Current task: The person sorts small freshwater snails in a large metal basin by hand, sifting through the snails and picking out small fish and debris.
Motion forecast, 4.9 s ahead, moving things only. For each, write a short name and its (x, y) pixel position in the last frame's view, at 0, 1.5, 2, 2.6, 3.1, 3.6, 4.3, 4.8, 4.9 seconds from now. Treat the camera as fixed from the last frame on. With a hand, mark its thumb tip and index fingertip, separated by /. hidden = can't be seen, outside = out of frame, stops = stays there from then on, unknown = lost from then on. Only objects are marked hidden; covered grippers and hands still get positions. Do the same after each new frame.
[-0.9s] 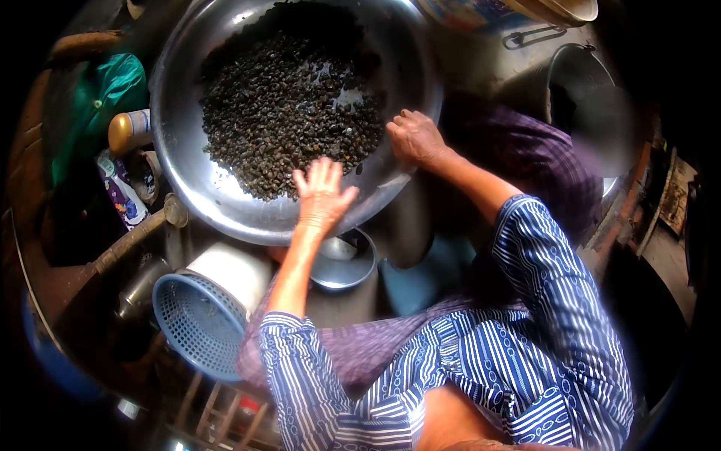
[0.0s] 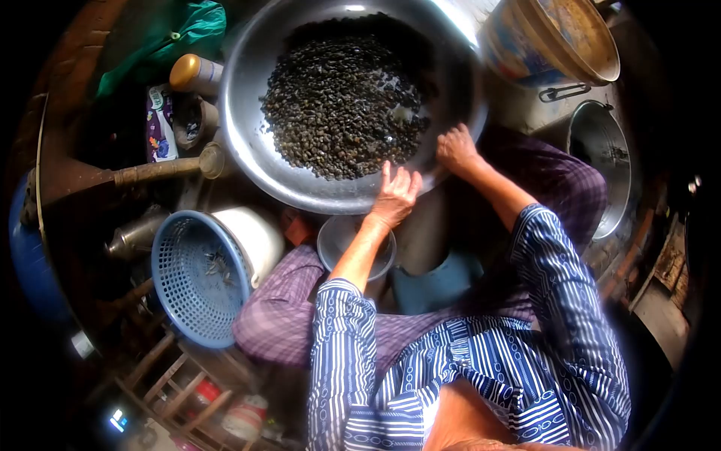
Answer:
pile of small dark snails: (345, 101) (345, 101) (345, 101) (350, 82) (351, 84) (346, 85) (343, 87) (341, 91) (342, 93)
left hand: (409, 188)/(414, 173) (310, 167)/(307, 154) (301, 168)/(285, 160) (304, 172)/(289, 160) (302, 174)/(294, 165) (302, 174)/(297, 169) stops
right hand: (441, 147)/(446, 146) (518, 55)/(511, 45) (434, 66)/(446, 77) (387, 59)/(408, 70) (371, 118)/(371, 112) (400, 118)/(398, 120) (359, 128)/(352, 116) (379, 80)/(379, 74) (372, 81)/(377, 76)

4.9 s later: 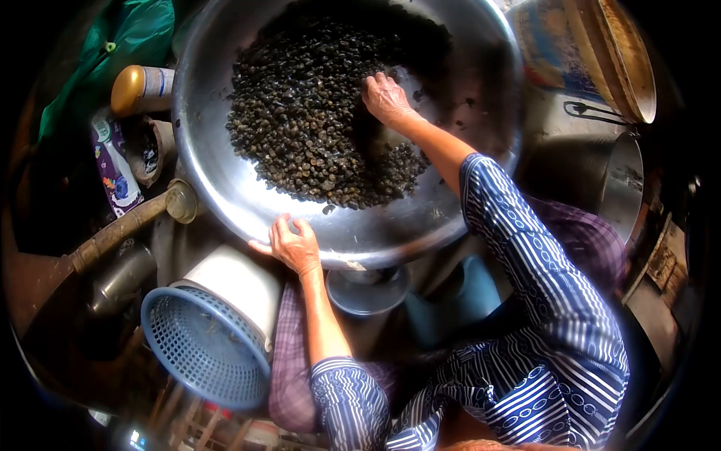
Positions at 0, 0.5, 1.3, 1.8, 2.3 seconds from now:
right hand: (364, 92)/(369, 86) (362, 99)/(366, 93) (360, 146)/(356, 124) (378, 109)/(374, 107) (358, 112)/(354, 100)

